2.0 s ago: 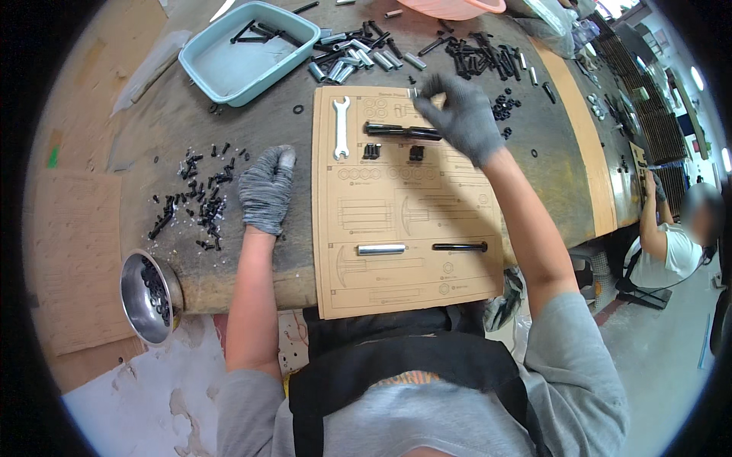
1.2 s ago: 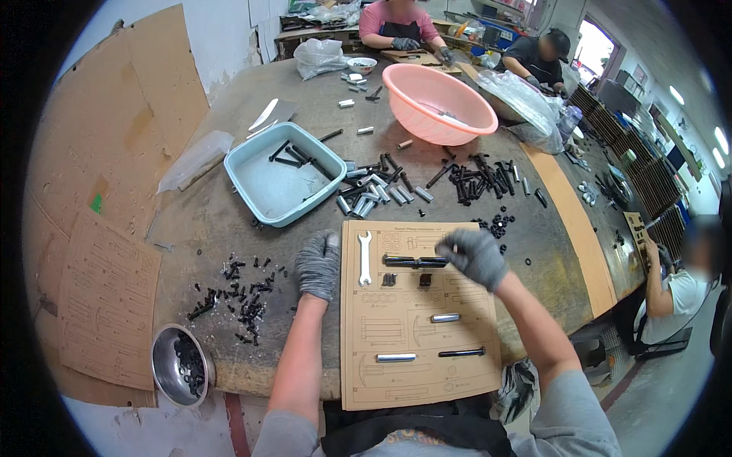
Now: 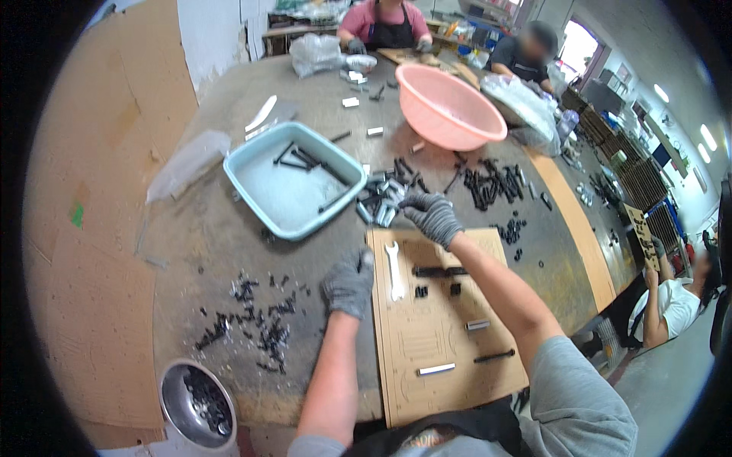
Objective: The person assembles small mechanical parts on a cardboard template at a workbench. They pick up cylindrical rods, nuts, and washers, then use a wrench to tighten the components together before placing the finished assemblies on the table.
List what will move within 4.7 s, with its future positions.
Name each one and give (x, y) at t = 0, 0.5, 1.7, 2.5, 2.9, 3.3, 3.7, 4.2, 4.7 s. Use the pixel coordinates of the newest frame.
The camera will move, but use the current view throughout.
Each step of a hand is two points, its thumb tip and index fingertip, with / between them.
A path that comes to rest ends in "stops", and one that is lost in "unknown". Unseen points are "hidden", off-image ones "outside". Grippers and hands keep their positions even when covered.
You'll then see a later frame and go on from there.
black hammer-shaped anchor bolt: hidden hidden hidden (469, 296) (489, 348) (464, 335) (470, 337) (470, 337) (464, 335)
black hammer-shaped anchor bolt: hidden hidden hidden (440, 325) (414, 393) (416, 388) (417, 388) (415, 379) (420, 376)
left hand: (369, 255)/(363, 252) (365, 253)/(360, 250) (356, 253)/(353, 251) (424, 311)/(420, 311) (403, 388)/(402, 389) (404, 384)/(404, 387) (398, 383)/(402, 386) (398, 400)/(394, 380) (374, 383)/(364, 368)
right hand: (404, 211)/(405, 204) (327, 177)/(338, 168) (444, 172)/(457, 173) (489, 312)/(477, 303) (503, 352)/(505, 340) (481, 340)/(482, 328) (450, 396)/(449, 382) (455, 381)/(453, 371) (493, 333)/(492, 324)

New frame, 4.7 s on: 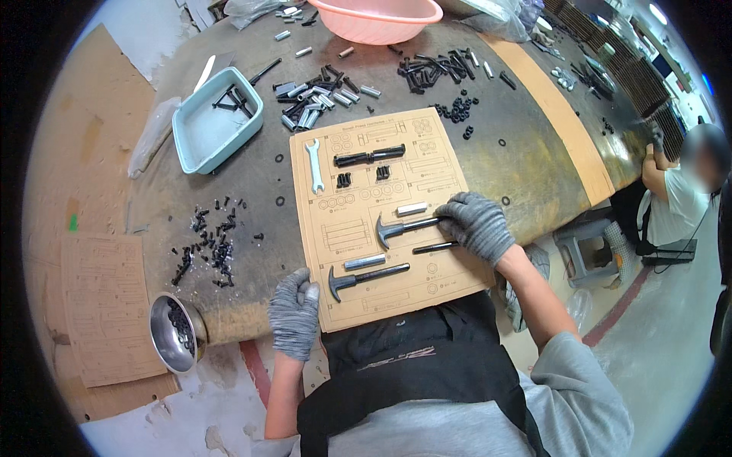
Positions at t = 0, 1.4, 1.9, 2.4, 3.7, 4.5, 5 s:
printed cardboard template: (391, 218) (381, 215) (507, 167) (566, 175) (587, 87) stops
short silver sleeve: (412, 209) (395, 208) (513, 164) (571, 173) hidden hidden hidden
black hammer-shaped anchor bolt: (409, 226) (396, 225) (530, 180) (582, 183) (602, 174) (602, 174) hidden
black hammer-shaped anchor bolt: (366, 276) (340, 277) (480, 216) (554, 208) (595, 205) (595, 205) hidden
first bunch of long black bolts: hidden hidden hidden hidden (350, 82) (345, 162) (345, 163)
left hand: (315, 287)/(305, 272) (288, 279)/(290, 265) (412, 212)/(408, 206) (518, 202)/(513, 201) (307, 185)/(290, 172) (336, 179)/(327, 154) (330, 168)/(332, 159)
right hand: (445, 222)/(443, 212) (453, 216)/(453, 206) (545, 184)/(539, 173) (593, 186)/(590, 180) (352, 85)/(352, 81) (353, 160)/(353, 151) (369, 170)/(365, 157)

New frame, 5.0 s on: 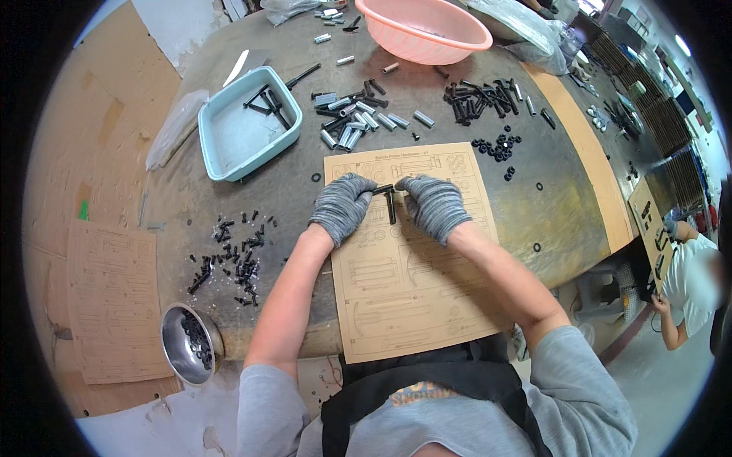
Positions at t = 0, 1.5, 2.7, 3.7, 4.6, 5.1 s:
second bunch of long black bolts: hidden (327, 107) (423, 199) (415, 193) (418, 190) (419, 188)
left hand: (368, 195)/(370, 185) (390, 205)/(381, 189) (382, 204)/(377, 190) (384, 202)/(381, 190) (266, 233)/(241, 219) (242, 230)/(238, 229)
right hand: (408, 202)/(404, 187) (334, 122)/(333, 119) (446, 207)/(447, 193) (421, 196)/(418, 183) (434, 207)/(426, 193) (466, 230)/(460, 225)

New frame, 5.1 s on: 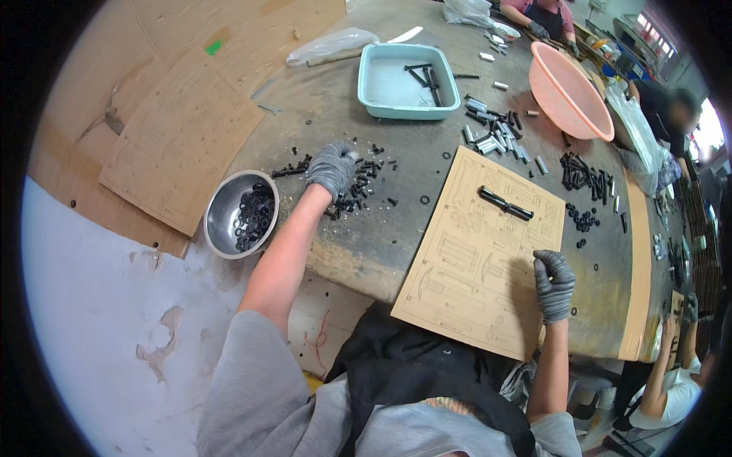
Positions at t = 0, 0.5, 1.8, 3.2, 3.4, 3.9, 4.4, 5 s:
handful of small black screws: (343, 158) (480, 247) (485, 249) (502, 229) stops
pile of black nuts: (582, 219) (582, 219) (582, 219) (582, 219) (585, 213) (613, 246) (647, 278) (642, 280)
left hand: (360, 156)/(354, 155) (478, 225)/(479, 223) (502, 234)/(496, 229) (492, 240)/(496, 214) (499, 223)/(500, 207) (432, 198)/(429, 191) (417, 201)/(417, 197) (416, 203)/(412, 195)
right hand: (539, 261)/(537, 255) (522, 258)/(522, 252) (515, 225)/(514, 224) (541, 225)/(548, 214) (562, 211)/(568, 204) (604, 234)/(607, 238) (643, 266)/(646, 266) (615, 214)/(615, 211)

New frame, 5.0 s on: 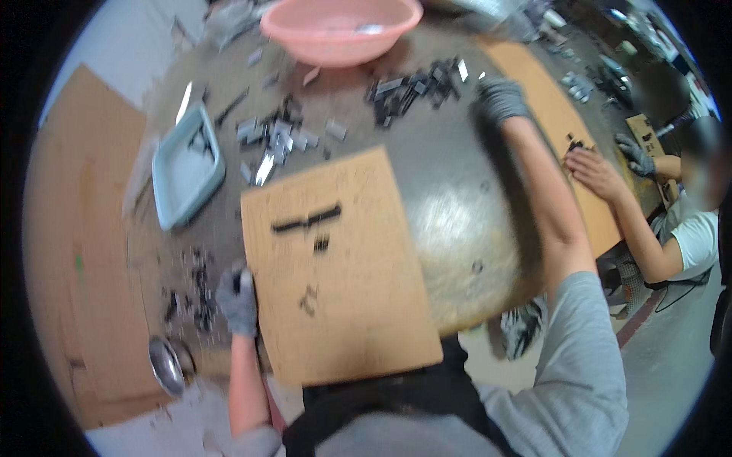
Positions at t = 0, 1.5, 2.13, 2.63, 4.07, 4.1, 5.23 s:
handful of small black screws: (321, 243) (324, 237) (308, 298) (288, 251) (285, 247) stops
left hand: (248, 272)/(243, 264) (325, 243)/(322, 230) (304, 296)/(301, 289) (290, 255)/(287, 248) (292, 256)/(287, 235) (292, 256)/(288, 235) (292, 252)/(287, 247)
right hand: (488, 95)/(487, 91) (341, 229)/(341, 221) (317, 282)/(324, 274) (302, 241)/(305, 235) (306, 240)/(302, 232) (305, 240)/(303, 232) (309, 251)/(310, 247)

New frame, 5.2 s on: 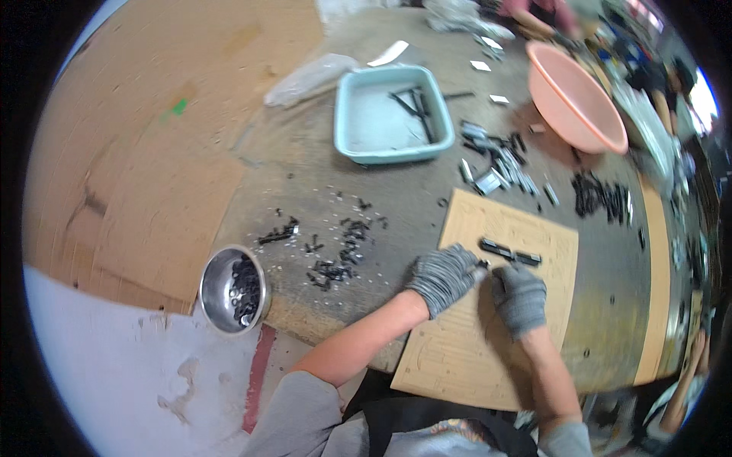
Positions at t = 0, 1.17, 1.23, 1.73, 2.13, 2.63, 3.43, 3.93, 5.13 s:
flat steel wrench: hidden hidden hidden (276, 135) (275, 163) (266, 167) (423, 190) (501, 229) (472, 231)
flat steel wrench: hidden (259, 166) (259, 166) (259, 166) (273, 170) (267, 171) (401, 165) (444, 201) hidden
left hand: (482, 271)/(468, 262) (257, 142)/(255, 141) (254, 140)/(252, 140) (269, 138)/(270, 135) (263, 173)/(265, 169) (260, 174)/(261, 168) (418, 191)/(420, 171) (462, 216)/(464, 200) (446, 252)/(443, 244)
right hand: (493, 278)/(494, 275) (379, 271)/(385, 269) (378, 270)/(383, 268) (375, 268)/(381, 265) (376, 267)/(382, 266) (372, 267)/(381, 266) (437, 223)/(428, 218) (504, 257)/(497, 252) (487, 207)/(484, 205)

